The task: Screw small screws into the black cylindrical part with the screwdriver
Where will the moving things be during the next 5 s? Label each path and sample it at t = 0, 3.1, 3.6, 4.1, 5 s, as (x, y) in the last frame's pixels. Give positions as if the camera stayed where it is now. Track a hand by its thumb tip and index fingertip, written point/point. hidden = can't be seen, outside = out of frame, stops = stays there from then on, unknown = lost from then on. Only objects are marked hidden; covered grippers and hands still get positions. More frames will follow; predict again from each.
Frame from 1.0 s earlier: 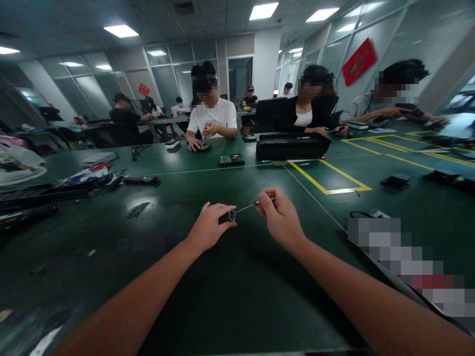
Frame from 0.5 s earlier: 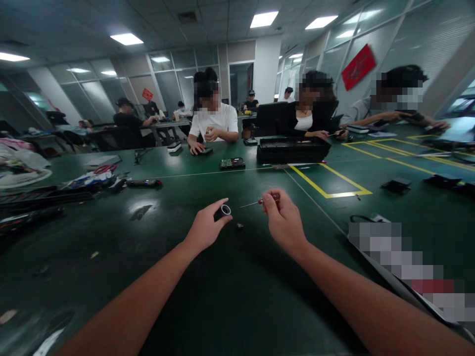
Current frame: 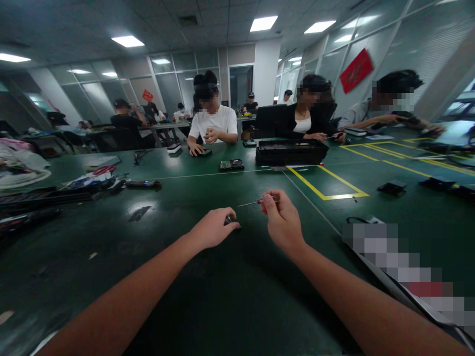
right hand: (266, 196)/(261, 199) (259, 197)/(256, 203) (258, 198)/(255, 203) (256, 200)/(255, 198) (261, 202)/(257, 201)

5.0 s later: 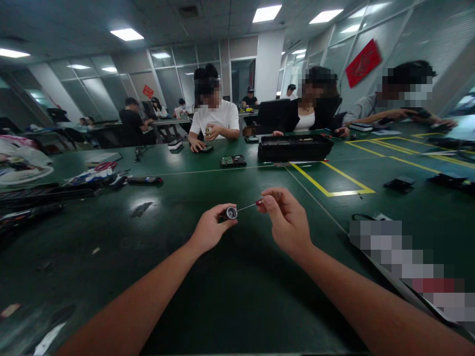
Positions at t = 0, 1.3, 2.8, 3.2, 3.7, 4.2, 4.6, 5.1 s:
small red-handled screwdriver: (259, 203) (253, 209) (253, 212) (263, 201) (256, 204) (252, 208) stops
right hand: (265, 197)/(260, 196) (254, 201)/(252, 208) (254, 204)/(249, 201) (271, 188)/(267, 198) (260, 194)/(257, 200) (254, 204)/(251, 206) (255, 203)/(250, 192) (255, 200)/(251, 200)

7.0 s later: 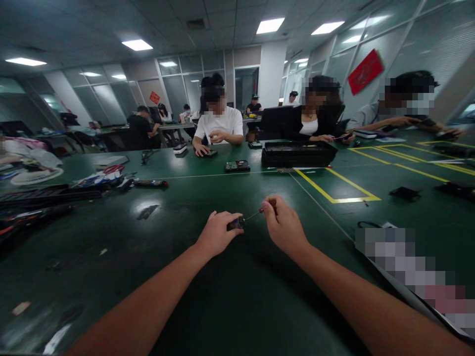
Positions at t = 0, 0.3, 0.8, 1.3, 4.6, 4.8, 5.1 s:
small red-handled screwdriver: (261, 211) (266, 204) (268, 201) (268, 201) (261, 204) stops
small round black insert: (241, 223) (250, 230) (250, 230) (248, 228) hidden hidden hidden
left hand: (241, 230)/(243, 216) (239, 223)/(238, 210) (248, 219)/(242, 222) (250, 228)/(251, 227) unknown
right hand: (264, 202)/(262, 207) (270, 198)/(266, 202) (273, 196)/(268, 198) (273, 196)/(269, 198) (264, 199)/(260, 202) stops

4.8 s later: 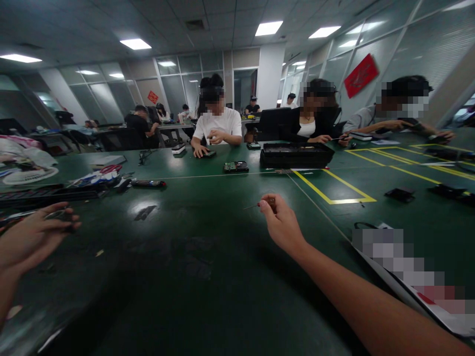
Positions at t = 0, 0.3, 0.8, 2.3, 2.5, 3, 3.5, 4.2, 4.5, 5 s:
small red-handled screwdriver: (260, 205) (260, 208) (277, 211) (261, 215) (262, 217) (260, 217) (257, 218) (265, 209) (262, 210) (266, 206)
black cylinder with silver rim: hidden (175, 203) (244, 229) (236, 224) (237, 225) (232, 221) (230, 219) (233, 222) (234, 223) (231, 220)
small round black insert: hidden (177, 201) (248, 227) (240, 223) (240, 224) (237, 219) (235, 217) (238, 220) (239, 222) (237, 218)
right hand: (262, 201)/(260, 201) (262, 201)/(260, 204) (286, 194)/(279, 201) (264, 209)/(255, 203) (262, 204)/(257, 212) (261, 206)/(255, 212) (260, 208)/(255, 208) (272, 195)/(270, 203) (266, 200)/(263, 206) (268, 200)/(265, 203)

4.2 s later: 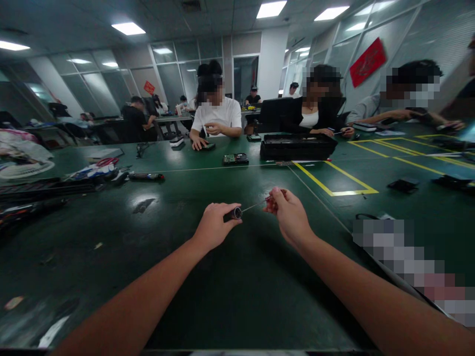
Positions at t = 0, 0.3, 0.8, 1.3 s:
black cylinder with silver rim: (232, 215) (233, 216) (230, 213) (222, 206)
left hand: (240, 221)/(242, 206) (241, 223)/(243, 209) (240, 218)/(239, 207) (234, 207)/(230, 206)
right hand: (273, 187)/(270, 195) (266, 192)/(263, 198) (268, 191)/(265, 195) (261, 199)/(257, 191)

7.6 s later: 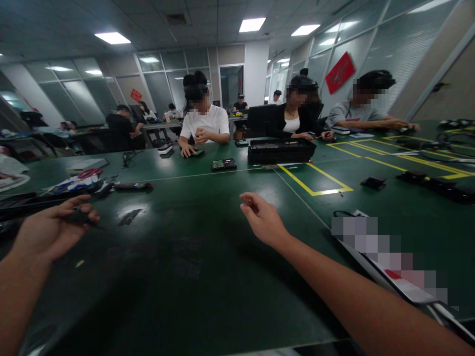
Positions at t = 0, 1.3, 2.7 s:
black cylinder with silver rim: (79, 217) (217, 215) (217, 218)
left hand: (82, 214)/(88, 200) (223, 221)/(224, 207) (223, 224)/(225, 211)

